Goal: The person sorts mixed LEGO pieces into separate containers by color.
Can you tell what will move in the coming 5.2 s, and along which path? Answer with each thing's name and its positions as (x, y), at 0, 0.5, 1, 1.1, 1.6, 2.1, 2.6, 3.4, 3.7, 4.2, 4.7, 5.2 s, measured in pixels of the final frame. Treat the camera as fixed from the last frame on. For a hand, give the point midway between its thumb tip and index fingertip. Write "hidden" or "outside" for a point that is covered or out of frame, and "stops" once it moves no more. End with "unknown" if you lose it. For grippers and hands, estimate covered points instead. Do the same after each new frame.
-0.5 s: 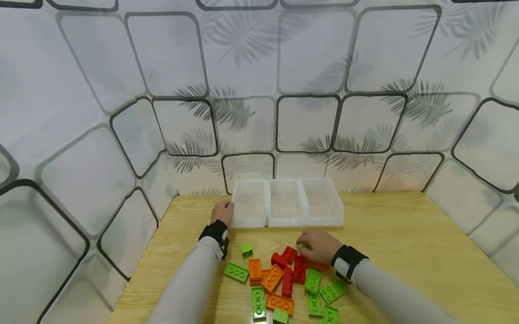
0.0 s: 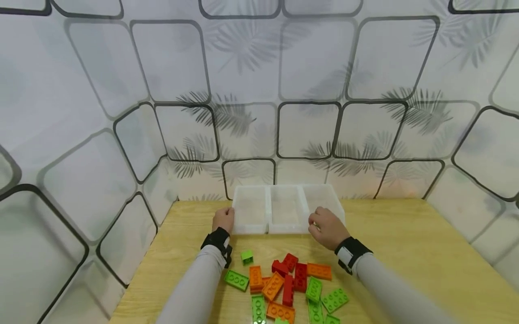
right hand: (311, 224) (311, 213) (311, 214) (311, 212) (311, 206) (312, 204) (314, 200) (270, 248) (271, 261) (269, 265) (275, 263) (281, 255)

